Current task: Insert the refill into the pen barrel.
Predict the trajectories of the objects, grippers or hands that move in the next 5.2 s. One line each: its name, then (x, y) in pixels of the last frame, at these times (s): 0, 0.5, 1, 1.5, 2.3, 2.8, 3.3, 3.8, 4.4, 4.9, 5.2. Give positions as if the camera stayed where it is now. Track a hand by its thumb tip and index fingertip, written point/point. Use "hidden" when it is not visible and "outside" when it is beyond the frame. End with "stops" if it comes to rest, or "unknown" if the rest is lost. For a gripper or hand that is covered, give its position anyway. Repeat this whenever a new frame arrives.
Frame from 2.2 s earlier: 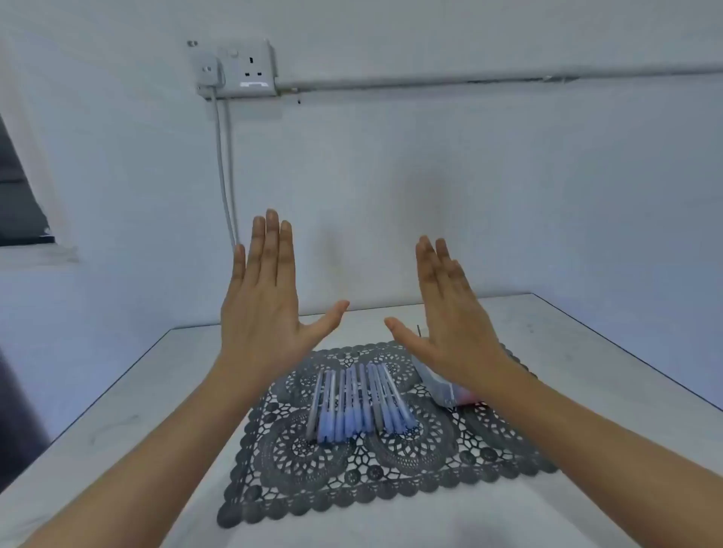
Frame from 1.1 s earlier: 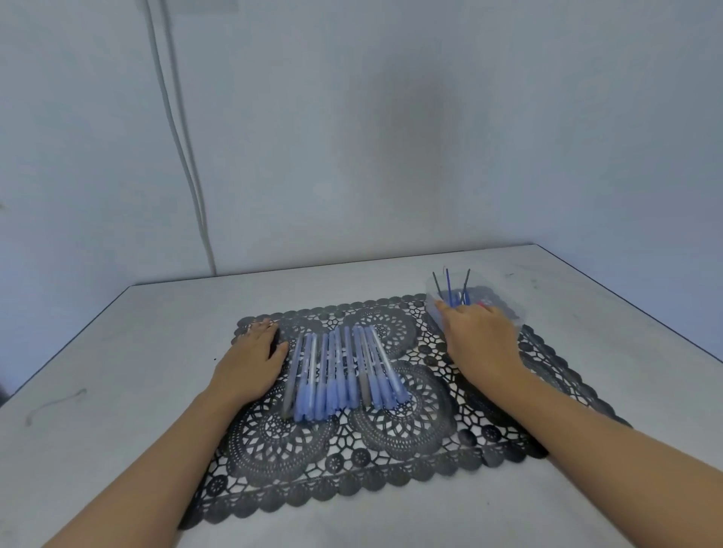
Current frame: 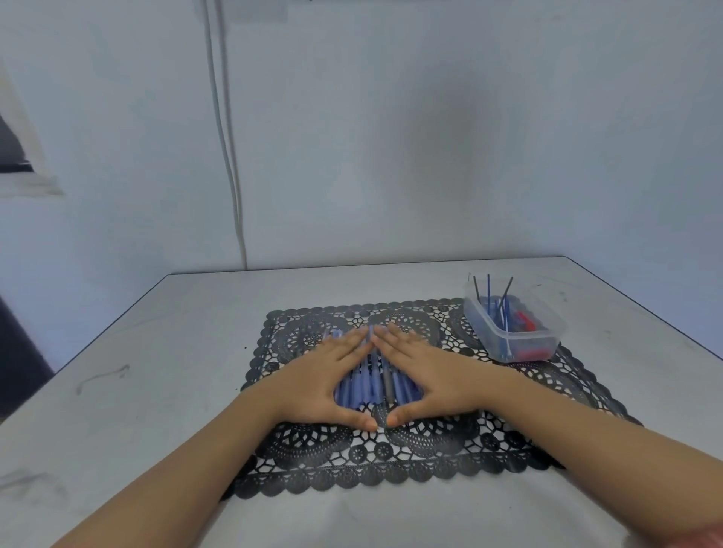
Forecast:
bunch of blue and grey pens: (366, 371) (365, 361) (360, 355) (367, 359) stops
pale blue pen: hidden hidden (409, 356) (410, 357) (432, 340) (393, 306) (364, 309) (364, 325) (360, 334) stops
small blue pen end cap: hidden hidden (398, 321) (397, 324) (402, 308) (424, 267) (411, 299) (408, 321) hidden hidden hidden
blue pen with blue refill: (408, 380) (403, 373) (401, 356) stops
left hand: (374, 421)/(376, 330) (375, 391)/(374, 326) (330, 319)/(329, 294) (296, 332)/(291, 312) (306, 326)/(305, 305) (400, 329)/(393, 315) (349, 315)/(353, 306) (361, 319)/(350, 330) (358, 324)/(341, 343) (364, 328)/(347, 340) (358, 326)/(342, 338)
right hand: (386, 419)/(373, 330) (373, 401)/(369, 328) (383, 335)/(386, 294) (402, 332)/(400, 336) (417, 345)/(404, 294) (403, 298)/(417, 262) (411, 301)/(407, 292) (405, 322)/(404, 315) (399, 332)/(400, 329) (397, 333)/(396, 330) (395, 334)/(391, 324)

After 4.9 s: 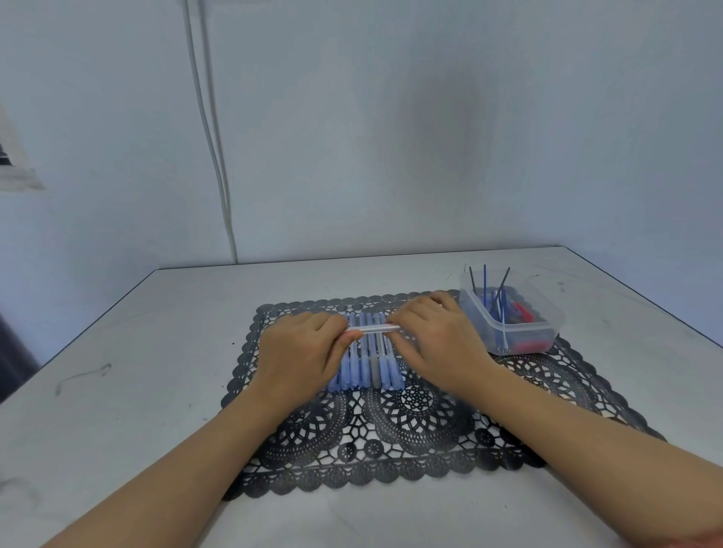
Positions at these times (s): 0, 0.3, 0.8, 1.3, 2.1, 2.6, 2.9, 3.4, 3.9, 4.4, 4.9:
pale blue pen: (352, 330) (351, 327) (346, 326) (346, 328) (336, 319) stops
white pen refill: hidden hidden hidden hidden (368, 311) (369, 312) (370, 313) (371, 315) (367, 318) (392, 312) (431, 296)
left hand: (353, 321)/(336, 334) (347, 319)/(331, 332) (340, 318)/(327, 329) (341, 318)/(328, 329) (332, 308)/(320, 328) (335, 310)/(322, 329) (334, 310)/(321, 330) (336, 313)/(324, 327) (338, 314)/(329, 321) (338, 315)/(329, 323) (333, 310)/(325, 321)
right hand: (388, 326)/(388, 323) (386, 327)/(382, 316) (406, 331)/(386, 310) (403, 327)/(392, 319) (426, 295)/(420, 289) (409, 334)/(402, 337) (402, 341)/(399, 340) (410, 302)/(398, 293) (395, 321)/(371, 302) (417, 319)/(400, 308) (455, 297)/(438, 293)

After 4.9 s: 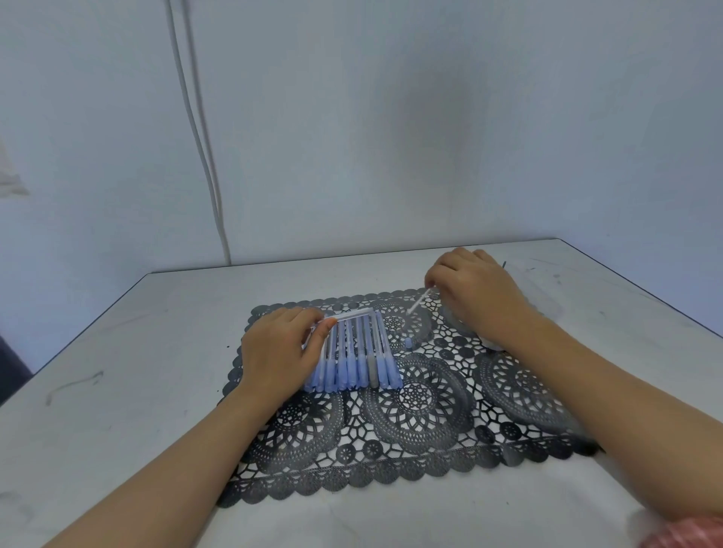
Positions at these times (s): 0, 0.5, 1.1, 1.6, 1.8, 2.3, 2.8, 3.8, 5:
white pen refill: (427, 293) (451, 351) (452, 344) stops
black pen refill: (469, 279) (469, 279) (469, 279) (469, 279) (469, 279) (476, 265) (450, 245) (423, 306) (389, 312)
right hand: (451, 293)/(434, 290) (440, 327)/(430, 337) (440, 291)/(425, 297) (488, 293)/(472, 292) (487, 299)/(470, 297) (481, 289)/(472, 286) (447, 252)/(447, 246) (432, 327)/(380, 296) (406, 317)/(405, 307)

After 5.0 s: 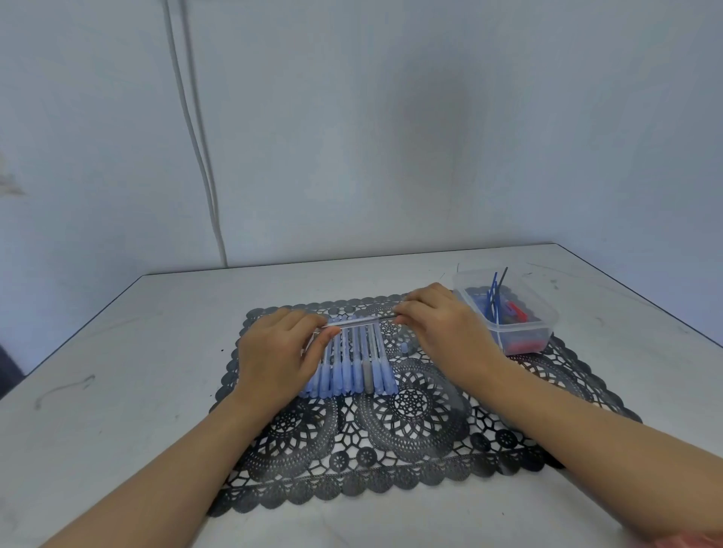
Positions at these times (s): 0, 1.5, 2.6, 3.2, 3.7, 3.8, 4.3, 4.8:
small blue pen end cap: (406, 348) (406, 348) (387, 318) (386, 320) stops
black pen refill: (385, 316) (361, 326) stops
right hand: (402, 322)/(401, 312) (391, 326)/(385, 316) (388, 322)/(385, 309) (386, 324)/(379, 311) (393, 314)/(382, 300) (390, 319)/(384, 308) (390, 320)/(383, 318) (389, 321)/(385, 324)

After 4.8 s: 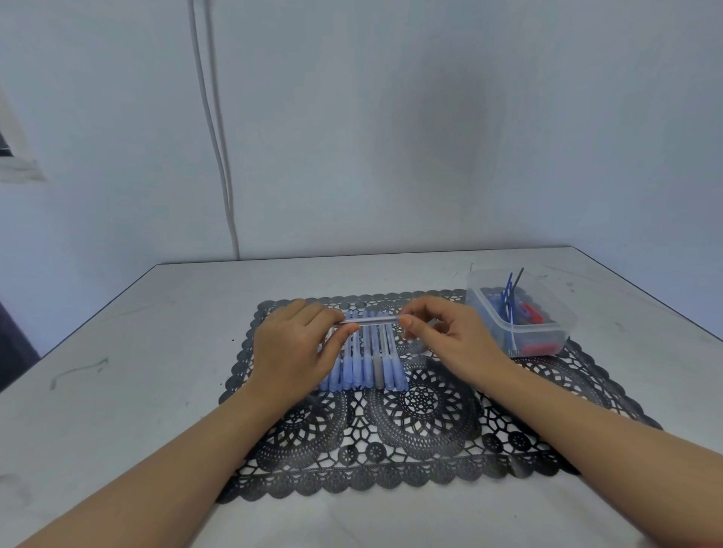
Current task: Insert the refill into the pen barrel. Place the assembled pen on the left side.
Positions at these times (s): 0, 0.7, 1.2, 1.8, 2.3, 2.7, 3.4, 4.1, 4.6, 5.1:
pale blue pen: (350, 321) (351, 325) (352, 327) (289, 296) (241, 323) (242, 326) (245, 320) (237, 334) stops
small blue pen end cap: (399, 319) (401, 323) (400, 326) (312, 260) (250, 299) stops
black pen refill: (369, 320) (370, 326) (371, 327) (297, 284) (245, 312) (247, 316) (247, 316) (241, 327) stops
blue pen with blue refill: (396, 355) (396, 355) (396, 355) (400, 353) (401, 352) (401, 350) (424, 325) (414, 300) (373, 311) (356, 318)
small blue pen end cap: hidden hidden hidden (389, 317) (390, 315) (386, 316) (395, 294) (459, 256) (427, 297) (406, 318)
left hand: (352, 316)/(340, 317) (354, 320)/(342, 321) (356, 323)/(341, 321) (288, 294)/(284, 286) (246, 328)/(239, 337) (247, 329)/(238, 333) (255, 320)/(244, 317) (398, 333)/(387, 326) (358, 320)/(359, 308) (349, 312)/(336, 324)
right hand: (402, 317)/(398, 319) (399, 320)/(396, 325) (401, 317)/(414, 347) (390, 345)/(389, 346) (391, 347)/(389, 348) (399, 345)/(392, 349) (420, 325)/(409, 298) (400, 314)/(417, 262) (404, 311)/(405, 300) (401, 319)/(392, 303)

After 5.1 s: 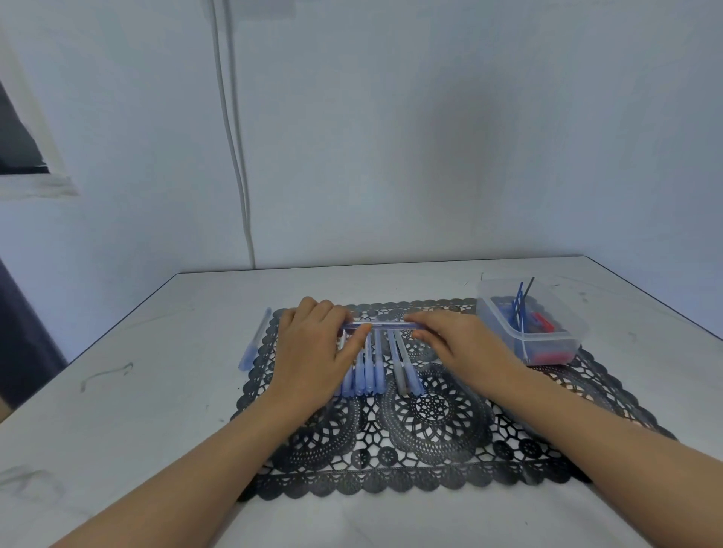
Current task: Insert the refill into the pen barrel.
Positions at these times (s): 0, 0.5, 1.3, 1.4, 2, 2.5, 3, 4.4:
blue pen with blue refill: (368, 325) (370, 329) (367, 332) (365, 330) (363, 327) (360, 326) (361, 331) (346, 320)
left hand: (362, 320)/(349, 331) (356, 320)/(343, 339) (348, 320)/(336, 339) (347, 321)/(334, 338) (347, 320)/(335, 339) (347, 319)/(335, 337) (347, 320)/(334, 341) (334, 314)/(324, 338)
right hand: (412, 326)/(403, 311) (413, 324)/(414, 321) (412, 336)/(401, 311) (405, 337)/(395, 309) (420, 331)/(405, 318) (425, 338)/(407, 315) (415, 336)/(406, 330) (411, 343)/(417, 345)

